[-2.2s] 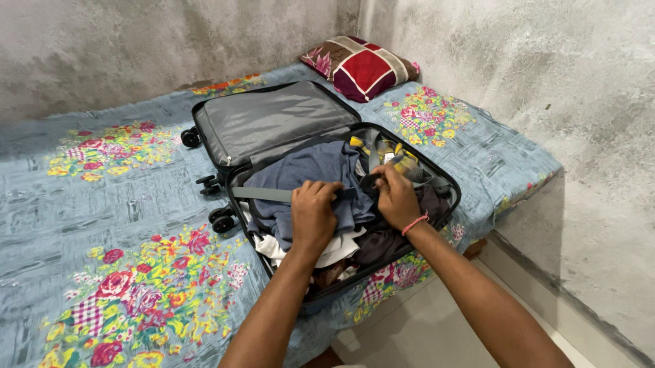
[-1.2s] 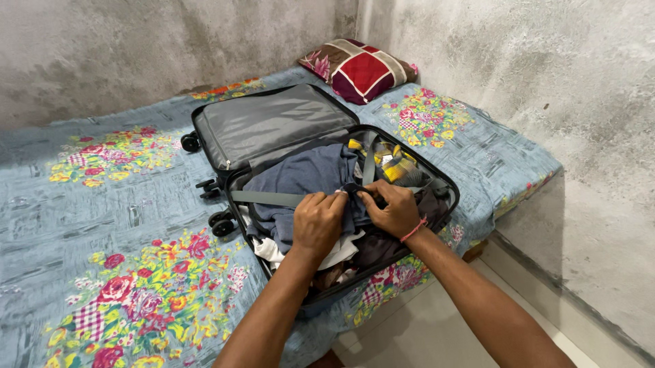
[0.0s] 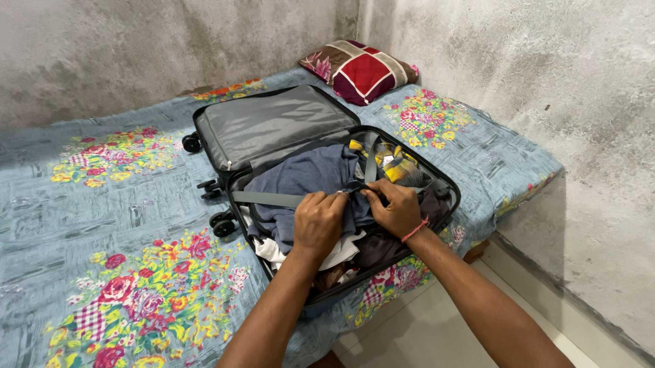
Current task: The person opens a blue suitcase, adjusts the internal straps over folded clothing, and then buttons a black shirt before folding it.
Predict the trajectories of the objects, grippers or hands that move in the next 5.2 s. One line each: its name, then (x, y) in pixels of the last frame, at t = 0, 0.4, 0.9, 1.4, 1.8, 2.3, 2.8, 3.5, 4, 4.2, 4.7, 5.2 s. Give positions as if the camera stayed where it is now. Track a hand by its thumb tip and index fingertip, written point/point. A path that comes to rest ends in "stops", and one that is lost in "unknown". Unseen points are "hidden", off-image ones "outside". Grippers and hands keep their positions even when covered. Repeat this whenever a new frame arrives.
blue-grey shorts: (305, 177) (305, 177) (305, 177) (305, 177) (305, 177) (305, 177) (305, 177) (309, 192) (307, 203) (303, 205) (309, 199) (303, 202)
grey suitcase strap with buckle: (276, 199) (276, 199) (276, 200) (261, 198) (188, 215) (206, 232) (245, 272) stops
grey suitcase strap with buckle: (370, 172) (369, 173) (371, 169) (383, 168) (466, 126) (417, 156) stops
left hand: (337, 201)/(343, 193) (338, 204)/(345, 194) (337, 198)/(340, 192) (306, 191)/(304, 175) (166, 219)/(134, 207) (175, 248)/(155, 243) (184, 278)/(180, 274) (308, 251)/(280, 212) (300, 249)/(284, 217) (299, 245)/(284, 219) (308, 252)/(304, 212) (296, 247)/(306, 208)
right hand: (363, 191)/(370, 187) (360, 193)/(367, 190) (364, 187)/(371, 183) (387, 178)/(391, 160) (490, 124)/(503, 102) (478, 173)/(477, 155) (343, 218)/(337, 184) (327, 234)/(332, 203) (331, 245)/(326, 218) (328, 239)/(330, 201) (369, 186)/(373, 167) (345, 217)/(340, 199)

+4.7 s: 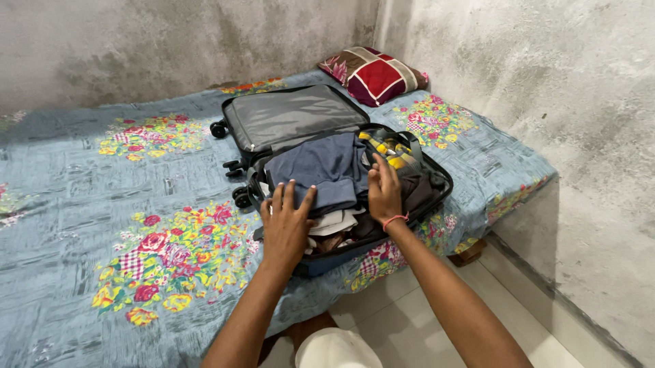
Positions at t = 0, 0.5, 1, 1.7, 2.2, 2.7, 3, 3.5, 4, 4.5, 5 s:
blue-grey shorts: (317, 171) (313, 168) (308, 168) (307, 173) (141, 312) (9, 346) (86, 282) (78, 284) (101, 289) (88, 301) (49, 312)
left hand: (313, 223)/(312, 187) (303, 217)/(314, 183) (302, 217)/(312, 180) (302, 219)/(304, 185) (222, 316)/(182, 291) (153, 322)/(90, 299) (49, 306)/(15, 301) (84, 302)/(8, 318) (94, 305)/(50, 305) (61, 316)/(57, 320) (16, 346)/outside
right hand: (369, 169)/(373, 155) (346, 192)/(343, 176) (338, 200)/(335, 181) (343, 194)/(336, 185) (217, 294)/(202, 285) (172, 250)/(162, 238) (221, 217)/(217, 204) (190, 274)/(201, 230) (208, 259)/(212, 235) (212, 258)/(208, 243) (163, 316)/(150, 293)

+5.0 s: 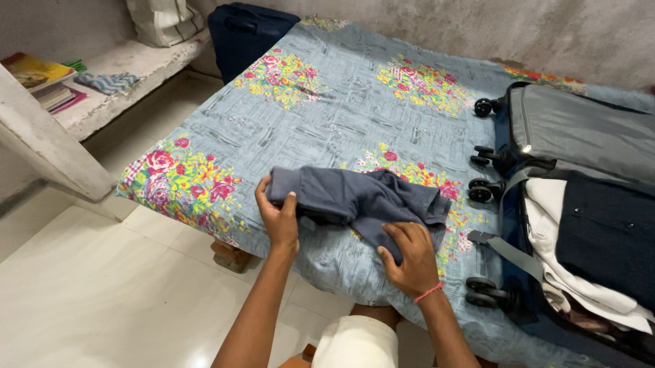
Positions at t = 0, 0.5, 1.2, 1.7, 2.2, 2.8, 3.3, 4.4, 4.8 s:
blue-grey shorts: (366, 202) (360, 201) (359, 205) (360, 208) (356, 209) (357, 217) (354, 218) (360, 181) (352, 188)
left hand: (293, 193)/(270, 177) (299, 200)/(264, 178) (291, 204)/(258, 182) (292, 208)/(260, 178) (286, 202)/(254, 191) (285, 215)/(259, 185) (290, 214)/(282, 207) (294, 103)/(284, 82) (325, 207)/(312, 176)
right hand: (380, 249)/(386, 226) (406, 247)/(398, 222) (425, 232)/(422, 221) (424, 234)/(420, 225) (428, 241)/(427, 227) (428, 238)/(435, 239) (435, 235)/(437, 229) (450, 135)/(457, 104) (394, 230)/(402, 209)

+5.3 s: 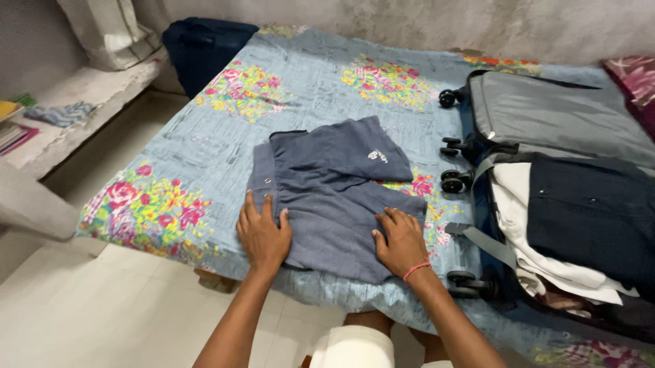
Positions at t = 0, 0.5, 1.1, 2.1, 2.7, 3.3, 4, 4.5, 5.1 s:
blue-grey shorts: (333, 196) (331, 196) (326, 196) (337, 267) (341, 311) (304, 301) (369, 340) (381, 336) (378, 350)
left hand: (285, 212)/(267, 195) (257, 218)/(245, 200) (231, 226)/(223, 207) (300, 334)/(308, 333) (329, 349)/(298, 320) (276, 325)/(247, 306) outside/(327, 314) outside/(353, 322) outside/(353, 351)
right hand: (375, 233)/(377, 216) (379, 230)/(382, 225) (390, 235)/(391, 230) (343, 322)/(346, 294) (379, 361)/(382, 330) outside/(399, 349) (369, 363)/(373, 328) (384, 361)/(394, 327) (374, 362)/(382, 324)

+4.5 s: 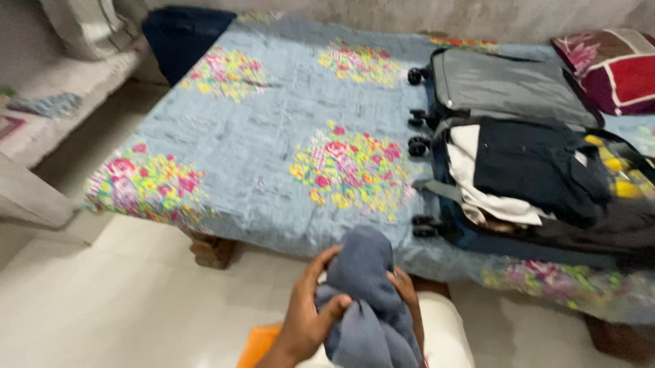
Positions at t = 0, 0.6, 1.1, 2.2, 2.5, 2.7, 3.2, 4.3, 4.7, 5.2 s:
blue-grey shorts: (368, 302) (367, 313) (380, 306) (311, 66) stops
black collared shirt: (537, 169) (537, 169) (537, 169) (537, 169) (537, 169) (537, 169) (537, 178) (529, 179) (533, 178) (548, 164)
left hand: (347, 310)/(337, 261) (349, 324)/(337, 278) (314, 327)/(326, 259) (375, 277)/(375, 261) (456, 238)/(457, 221) (511, 198)/(512, 178) (509, 184)/(480, 156) (505, 171)/(472, 144) (503, 181)/(476, 137) (512, 183)/(528, 134)
right hand: (366, 299)/(374, 273) (357, 299)/(364, 271) (368, 280)/(378, 249) (469, 218)/(478, 200) (541, 210)/(575, 183) (539, 211)/(570, 191) (563, 209)/(605, 195) (544, 210)/(572, 189) (509, 233)/(532, 189) (527, 234)/(530, 183)

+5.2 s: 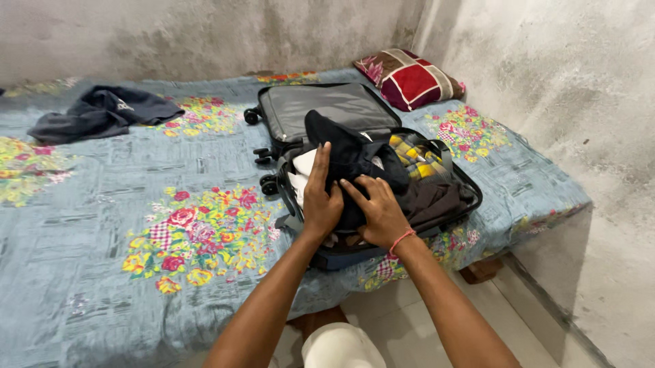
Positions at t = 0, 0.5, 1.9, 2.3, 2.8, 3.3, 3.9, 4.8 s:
black collared shirt: (351, 162) (221, 181) (189, 268) (180, 273) (176, 271) (162, 283) (101, 222) (22, 293)
left hand: (332, 185)/(324, 142) (216, 180)/(170, 141) (147, 263)/(132, 244) (135, 265)/(115, 250) (128, 289)/(113, 260) (146, 290)/(107, 246) (2, 183)/outside unknown
right hand: (360, 224)/(343, 182) (270, 200)/(235, 178) (237, 246)/(239, 237) (231, 246)/(230, 239) (229, 222)/(224, 215) (215, 225)/(200, 212) (219, 135)/(203, 98) (235, 28)/outside

